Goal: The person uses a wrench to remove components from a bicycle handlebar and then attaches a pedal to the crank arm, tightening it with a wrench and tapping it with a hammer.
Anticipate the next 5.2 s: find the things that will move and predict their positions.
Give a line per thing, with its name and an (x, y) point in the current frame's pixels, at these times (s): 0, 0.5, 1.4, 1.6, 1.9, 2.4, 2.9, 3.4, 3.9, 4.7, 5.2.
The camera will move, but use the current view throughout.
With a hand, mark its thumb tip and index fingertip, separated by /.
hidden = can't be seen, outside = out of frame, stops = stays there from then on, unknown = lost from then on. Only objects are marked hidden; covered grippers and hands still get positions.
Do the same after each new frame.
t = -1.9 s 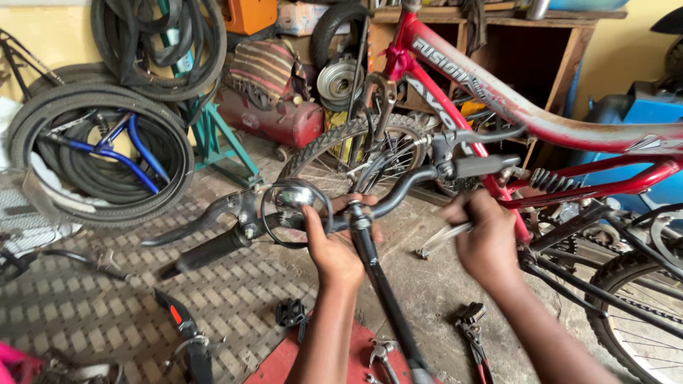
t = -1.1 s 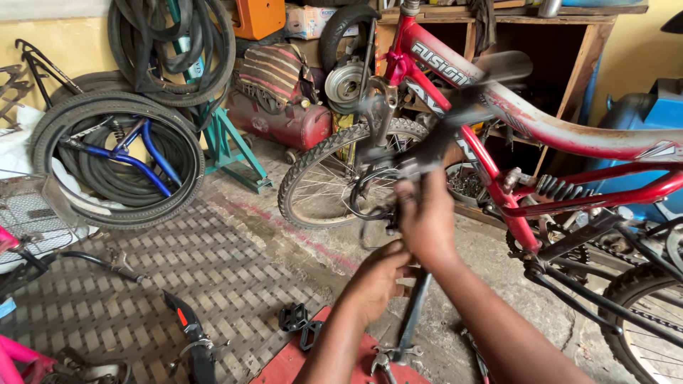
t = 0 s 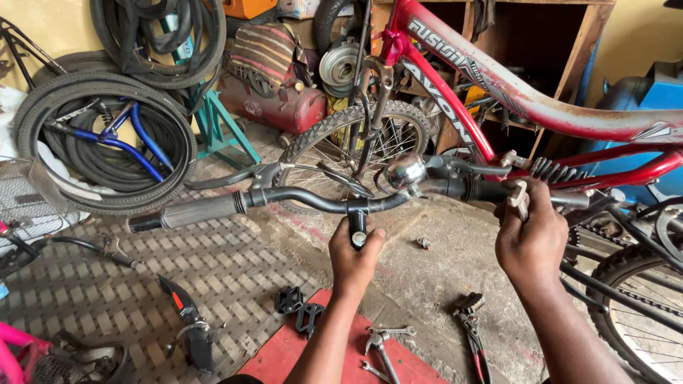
black bicycle handlebar with stem, bell and brake levers: (359, 206) (357, 188) (336, 264) (330, 261) (323, 259) (322, 255) (317, 254) (314, 256) (318, 254) (311, 253) (308, 251)
silver combination wrench: (519, 201) (441, 228) (363, 313) (356, 318) (376, 279) (352, 258) (356, 258) (363, 278) (346, 245) (338, 243) (341, 246)
left hand: (379, 231)/(370, 223) (343, 200)/(367, 209) (342, 276)/(342, 287) (343, 260)/(333, 265) (337, 258)/(329, 262) (334, 252)/(329, 263) (326, 251)/(324, 263) (325, 253)/(321, 255) (328, 251)/(324, 254) (323, 251)/(318, 254) (319, 248)/(316, 253)
right hand: (515, 196)/(514, 188) (424, 232)/(412, 241) (362, 317)/(355, 305) (351, 324)/(349, 308) (369, 280)/(369, 277) (359, 258)/(353, 257) (351, 263)/(361, 263) (362, 279)/(362, 278) (351, 248)/(344, 250) (333, 246)/(332, 241) (336, 249)/(347, 243)

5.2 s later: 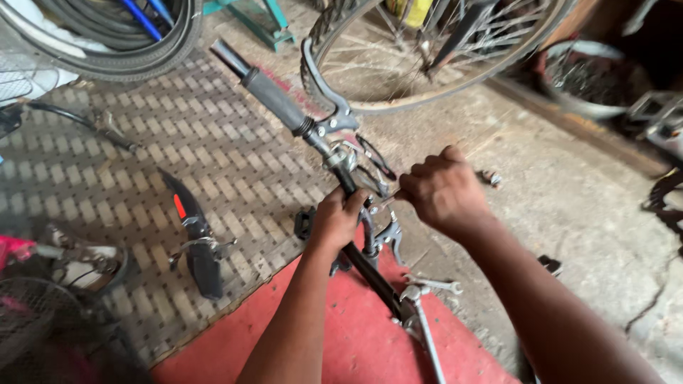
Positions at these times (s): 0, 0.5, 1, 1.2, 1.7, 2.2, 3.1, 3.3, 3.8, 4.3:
silver combination wrench: (401, 194) (401, 227) (395, 190) (390, 189) (396, 198) (399, 224) (389, 192) (387, 195) (387, 195) (393, 198)
right hand: (394, 198)/(411, 192) (406, 235)/(402, 238) (393, 194)/(408, 186) (387, 195)/(400, 181) (389, 197)/(408, 197) (405, 225)/(410, 227) (387, 203)/(396, 176) (385, 198)/(391, 179) (388, 198)/(384, 178) (388, 197)/(402, 190)

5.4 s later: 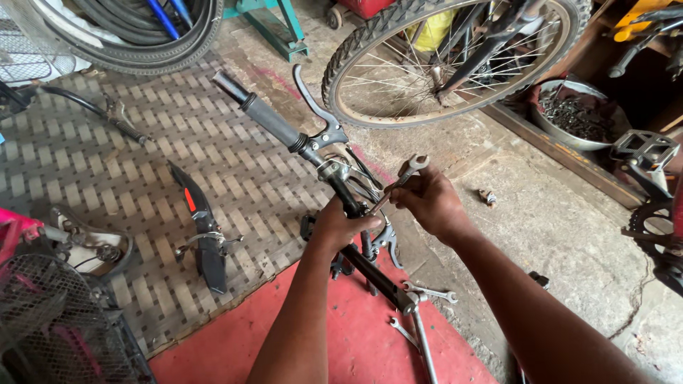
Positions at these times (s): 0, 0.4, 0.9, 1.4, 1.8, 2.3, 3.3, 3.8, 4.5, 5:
black bicycle handlebar with stem, bell and brake levers: (350, 206) (358, 205) (350, 198) (338, 195) (330, 193) (338, 192) (355, 191) (357, 192) (362, 209) (360, 239)
silver combination wrench: (397, 186) (394, 187) (379, 202) (363, 197) (362, 231) (401, 199) (382, 186) (401, 197) (419, 242) (401, 290)
left hand: (377, 223)/(362, 209) (378, 223)/(363, 207) (366, 195)/(351, 212) (352, 190)/(343, 210) (345, 189)/(334, 203) (352, 191)/(338, 208) (372, 191)/(359, 214) (376, 193)/(358, 212) (380, 215)/(360, 227) (376, 255)/(353, 255)
right hand: (396, 192)/(401, 174) (401, 164)/(401, 139) (394, 197)/(408, 196) (370, 200)/(392, 179) (364, 235)/(371, 245) (400, 201)/(411, 196) (397, 179)/(393, 173) (401, 199)/(415, 192) (444, 245)/(425, 243) (427, 313)/(421, 295)

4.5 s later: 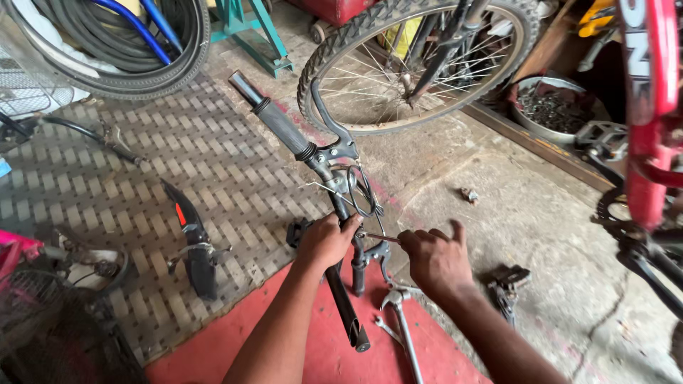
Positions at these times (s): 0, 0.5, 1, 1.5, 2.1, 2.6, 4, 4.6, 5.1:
black bicycle handlebar with stem, bell and brake levers: (343, 213) (341, 241) (345, 216) (352, 214) (340, 222) (342, 221) (327, 205) (349, 217) (355, 219)
silver combination wrench: (395, 240) (379, 285) (370, 263) (361, 265) (373, 266) (371, 256) (356, 264) (380, 245) (374, 241)
left hand: (359, 217)/(342, 230) (356, 254)/(336, 256) (356, 210)/(338, 237) (363, 215)/(340, 239) (353, 221)/(336, 246) (353, 218)/(337, 247) (335, 201)/(324, 224) (358, 210)/(344, 239) (329, 231)/(311, 233)
right hand: (417, 241)/(401, 240) (402, 304)/(398, 289) (374, 271)/(383, 277) (357, 275)/(354, 276) (380, 288)/(395, 287) (392, 273)/(398, 271) (363, 282)/(370, 276) (400, 254)/(398, 253) (387, 250)/(394, 247)

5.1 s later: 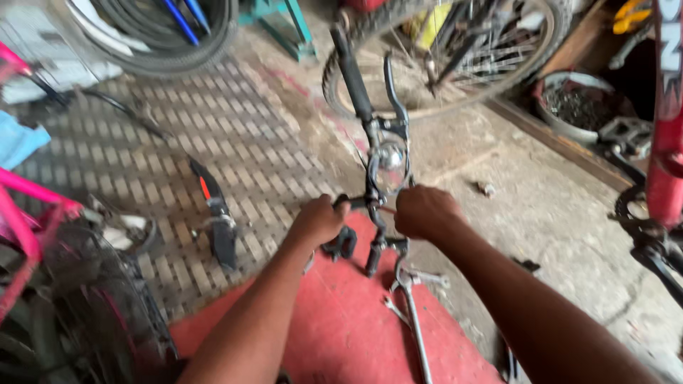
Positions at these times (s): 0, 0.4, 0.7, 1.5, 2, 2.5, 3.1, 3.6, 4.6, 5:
black bicycle handlebar with stem, bell and brake levers: (372, 194) (366, 189) (360, 182) (349, 182) (356, 186) (395, 192) (376, 189) (362, 167) (357, 182) (333, 203)
silver combination wrench: (392, 211) (383, 214) (384, 203) (362, 217) (395, 223) (424, 215) (407, 202) (399, 204) (384, 207) (370, 240)
left hand: (347, 204)/(329, 206) (375, 197)/(360, 200) (374, 183)/(355, 203) (361, 179)/(344, 198) (369, 185)/(354, 206) (409, 196)/(388, 214) (378, 181)/(364, 198) (364, 49)/(338, 54) (346, 63)/(326, 59) (285, 84)/(253, 83)
right hand: (404, 220)/(410, 218) (400, 224)/(406, 224) (393, 216)/(404, 216) (359, 237)/(358, 236) (402, 233)/(410, 235) (443, 221)/(452, 220) (402, 178)/(392, 185) (369, 167)/(361, 179) (411, 218)/(392, 211) (387, 270)/(383, 258)

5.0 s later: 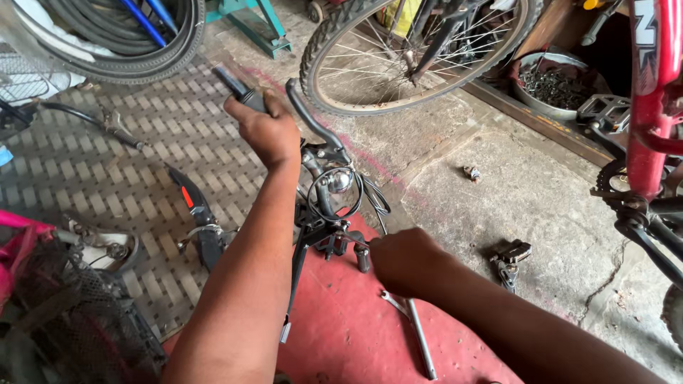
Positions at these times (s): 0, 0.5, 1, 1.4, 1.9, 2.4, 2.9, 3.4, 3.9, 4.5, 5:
black bicycle handlebar with stem, bell and brake levers: (326, 208) (320, 207) (311, 208) (316, 197) (340, 210) (355, 217) (352, 222) (357, 217) (354, 203) (312, 209) (343, 208)
silver combination wrench: (365, 243) (350, 234) (339, 246) (355, 236) (389, 239) (387, 242) (393, 248) (393, 247) (390, 242) (330, 262) (398, 270)
left hand: (269, 92)/(236, 92) (255, 94)/(225, 95) (246, 91)/(226, 92) (250, 100)/(219, 104) (267, 99)/(225, 107) (292, 103)/(249, 109) (298, 104)/(257, 106) (324, 92)/(296, 93) (326, 81)/(305, 81) (277, 90)/(263, 93) (279, 80)/(269, 91)
right hand: (383, 272)/(379, 261) (374, 250)/(375, 249) (352, 262)/(357, 259) (362, 251)/(358, 245) (408, 246)/(416, 244) (410, 255)/(417, 256) (416, 259)/(414, 252) (397, 264)/(413, 262) (396, 250)/(409, 254) (333, 279)/(337, 281) (400, 279)/(411, 281)

